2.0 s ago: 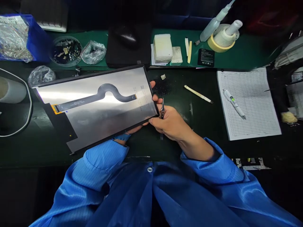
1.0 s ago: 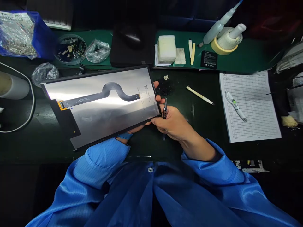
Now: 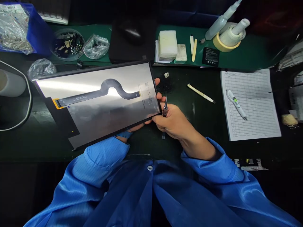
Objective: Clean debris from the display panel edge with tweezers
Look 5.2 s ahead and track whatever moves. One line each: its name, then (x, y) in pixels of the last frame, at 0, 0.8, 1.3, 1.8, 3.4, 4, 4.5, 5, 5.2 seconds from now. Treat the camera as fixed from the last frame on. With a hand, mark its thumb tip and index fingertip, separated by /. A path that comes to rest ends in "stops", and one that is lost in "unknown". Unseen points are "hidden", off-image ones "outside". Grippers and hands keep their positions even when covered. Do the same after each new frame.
display panel with ribbon cable: (99, 103) (100, 103) (99, 104) (102, 103) (74, 133) (78, 128) (80, 126) (81, 124) (81, 123)
metal tweezers: (165, 108) (165, 109) (166, 108) (168, 108) (150, 107) (151, 107) (153, 107) (154, 109) (157, 111)
right hand: (152, 121)/(152, 117) (152, 122)/(154, 118) (152, 122)/(154, 117) (152, 121)/(159, 116) (156, 109)/(147, 103) (155, 109)/(149, 105) (155, 111)/(149, 107) (154, 112)/(149, 109) (153, 113)/(152, 112)

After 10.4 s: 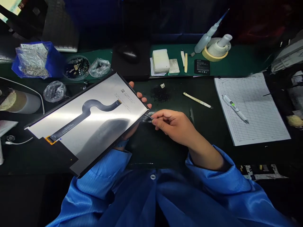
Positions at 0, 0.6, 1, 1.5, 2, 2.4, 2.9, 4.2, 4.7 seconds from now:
display panel with ribbon cable: (90, 122) (90, 122) (91, 123) (95, 119) (94, 118) (93, 119) (91, 121) (91, 132) (116, 110)
left hand: (123, 97)/(132, 84) (123, 97)/(132, 84) (122, 97)/(131, 84) (127, 97)/(138, 85) (126, 96)/(139, 86) (125, 96)/(138, 86) (124, 96)/(135, 85) (52, 114)/(89, 91) (128, 101)/(138, 97)

